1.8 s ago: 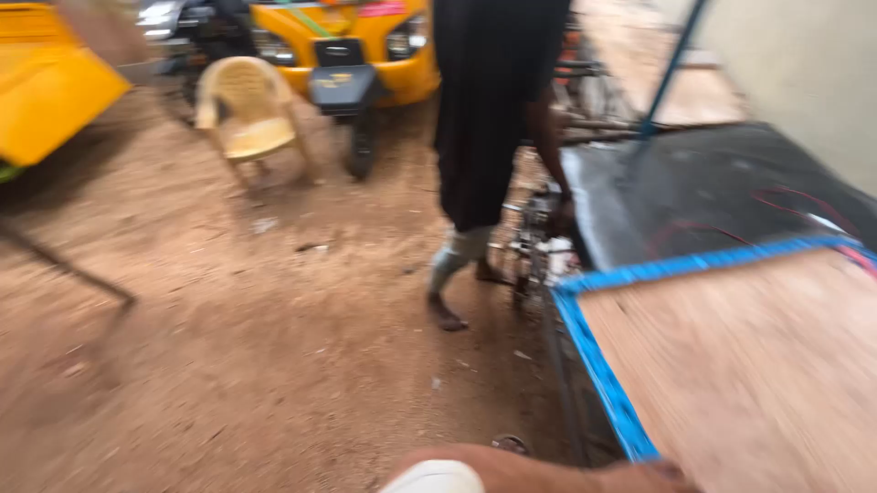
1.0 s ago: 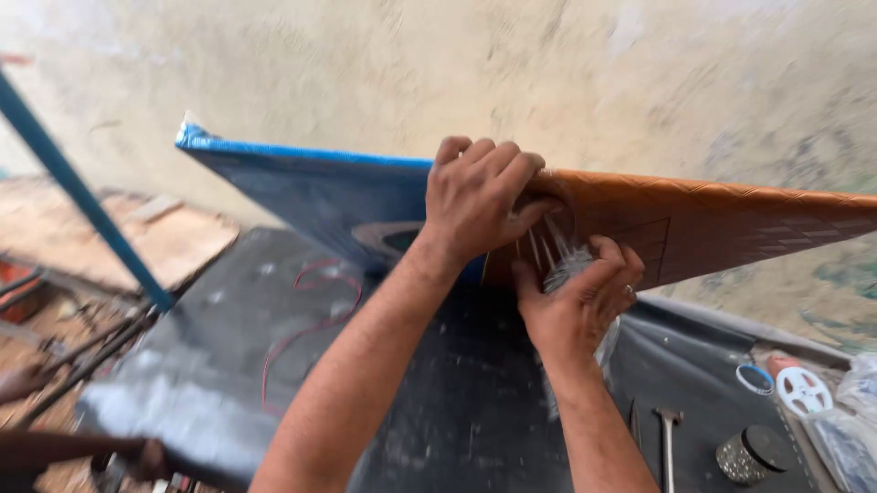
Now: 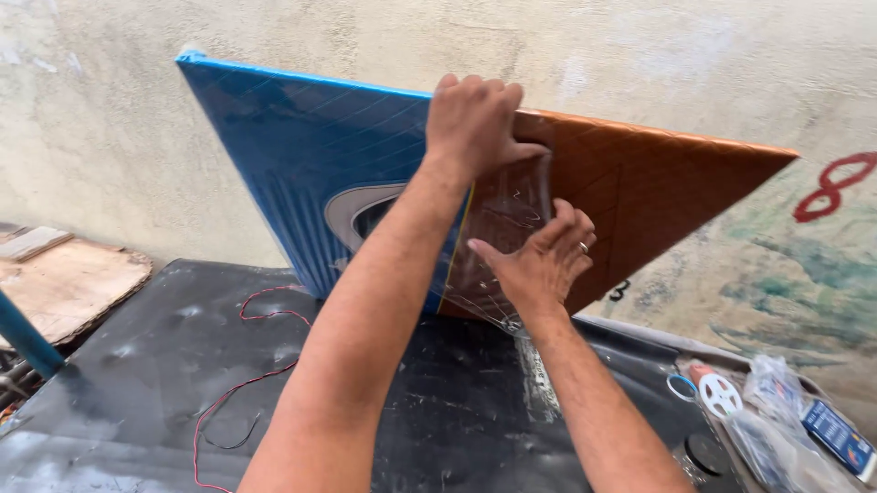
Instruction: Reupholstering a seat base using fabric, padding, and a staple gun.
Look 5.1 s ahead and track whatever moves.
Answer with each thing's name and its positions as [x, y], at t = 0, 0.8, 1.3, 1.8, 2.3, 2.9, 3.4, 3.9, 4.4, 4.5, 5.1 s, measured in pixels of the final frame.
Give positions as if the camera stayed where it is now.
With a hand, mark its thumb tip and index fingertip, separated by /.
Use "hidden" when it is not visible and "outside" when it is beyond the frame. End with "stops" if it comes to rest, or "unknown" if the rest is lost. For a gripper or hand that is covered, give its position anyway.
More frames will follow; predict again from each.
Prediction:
blue and brown upholstered plywood seat panel with clear plastic cover: [463, 216] [463, 221] [496, 236] [450, 449] outside outside outside outside outside outside [504, 485]
left hand: [542, 154]/[502, 114] [554, 196]/[506, 131] [513, 183]/[536, 154] outside outside outside outside outside outside outside outside
right hand: [466, 258]/[549, 204] [613, 260]/[632, 248] [709, 244]/[730, 247] outside outside outside outside outside outside outside outside

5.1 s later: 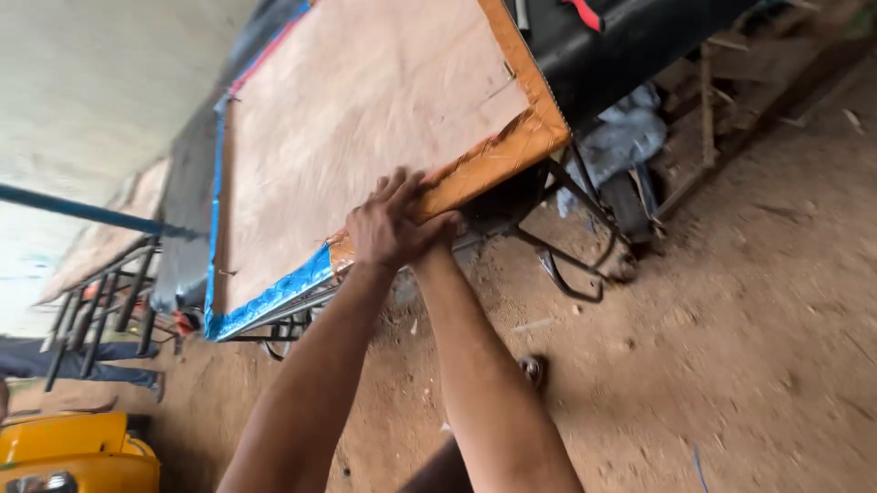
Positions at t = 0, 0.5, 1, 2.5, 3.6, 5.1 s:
blue and brown upholstered plywood seat panel with clear plastic cover: [359, 130] [334, 126] [321, 130] [365, 171] [364, 183] outside
staple gun with red handle: [636, 4] [636, 4] [636, 4] [534, 299] [539, 296] [9, 99]
left hand: [453, 225]/[417, 177] [419, 201]/[383, 157] [400, 230]/[408, 220] [463, 260]/[464, 241] [471, 238]/[465, 235] outside
right hand: [425, 201]/[385, 189] [416, 194]/[410, 216] [473, 213]/[474, 232] [492, 307]/[515, 303] [486, 300]/[504, 304] outside

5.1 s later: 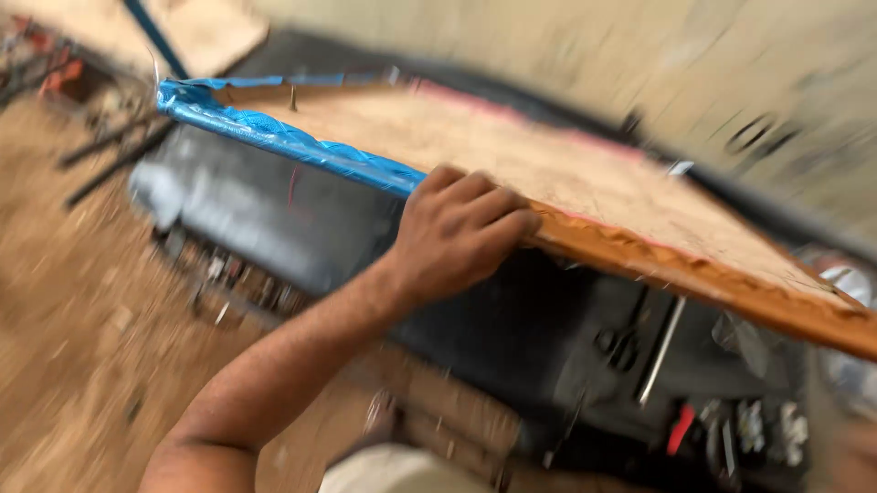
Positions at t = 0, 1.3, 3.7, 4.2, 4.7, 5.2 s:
blue and brown upholstered plywood seat panel with clear plastic cover: [514, 178] outside outside outside [629, 93] [553, 240]
left hand: [523, 236]/[529, 228] outside outside outside [642, 152]/[591, 128] [530, 376]/[510, 354]
right hand: [744, 307]/[822, 258] outside outside outside [816, 140]/[810, 138] [683, 394]/[701, 397]

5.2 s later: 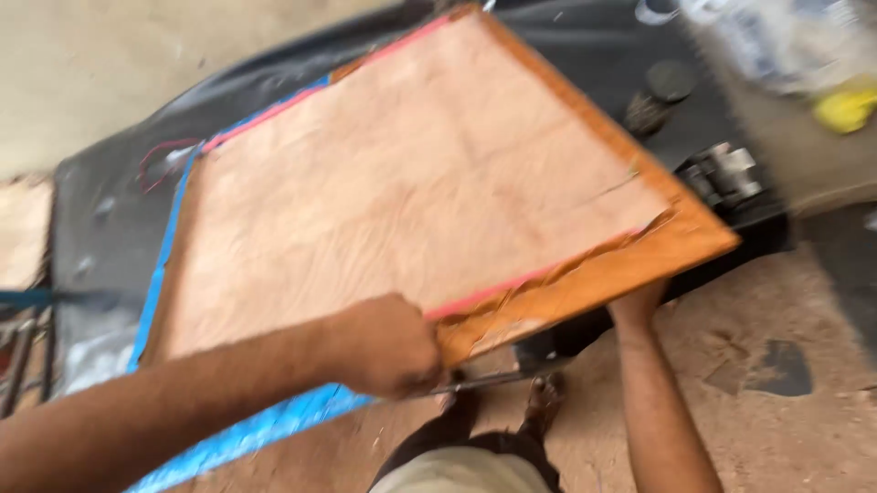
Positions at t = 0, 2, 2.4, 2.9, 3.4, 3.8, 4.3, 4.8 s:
blue and brown upholstered plywood seat panel with clear plastic cover: [391, 219] [66, 15] outside outside outside [258, 202] [364, 248] [354, 263]
staple gun with red handle: [579, 240] [579, 240] [579, 240] [579, 240] [579, 240] [579, 240] [647, 285] [467, 473]
left hand: [427, 388]/[398, 379] outside outside outside outside [288, 324]/[282, 322] [426, 407]/[407, 404] [424, 403]/[425, 375]

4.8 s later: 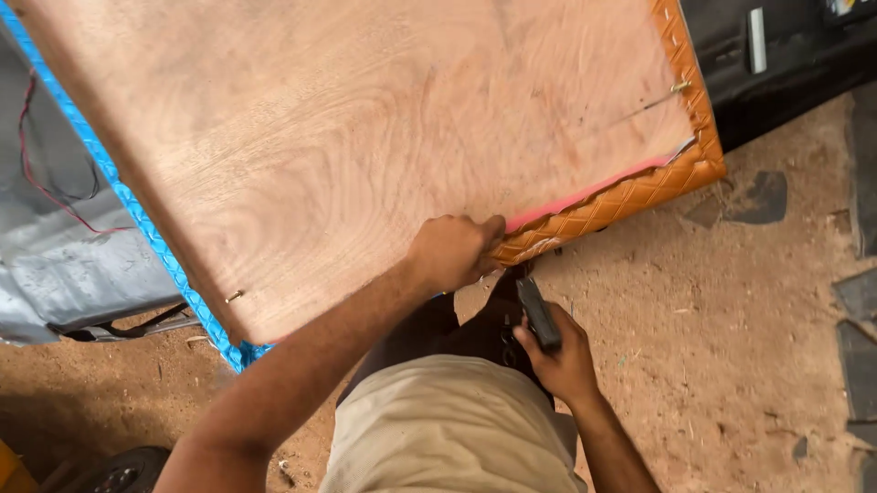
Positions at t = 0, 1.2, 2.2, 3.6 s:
blue and brown upholstered plywood seat panel with clear plastic cover: [349, 82] [345, 110] [348, 120] hidden
staple gun with red handle: [539, 315] [545, 299] [561, 286] [659, 71]
left hand: [497, 270]/[491, 236] [496, 273]/[496, 242] [495, 264]/[493, 242] outside
right hand: [522, 329]/[530, 310] [519, 315]/[534, 295] [534, 301]/[552, 297] [673, 75]/[684, 41]

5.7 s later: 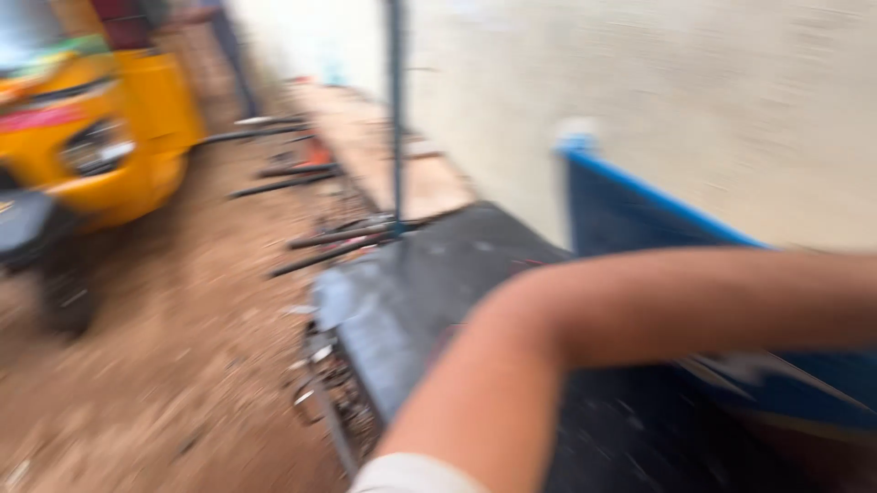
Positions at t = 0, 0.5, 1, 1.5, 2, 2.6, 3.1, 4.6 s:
blue and brown upholstered plywood seat panel with clear plastic cover: hidden hidden [868, 331] outside outside outside outside [649, 424]

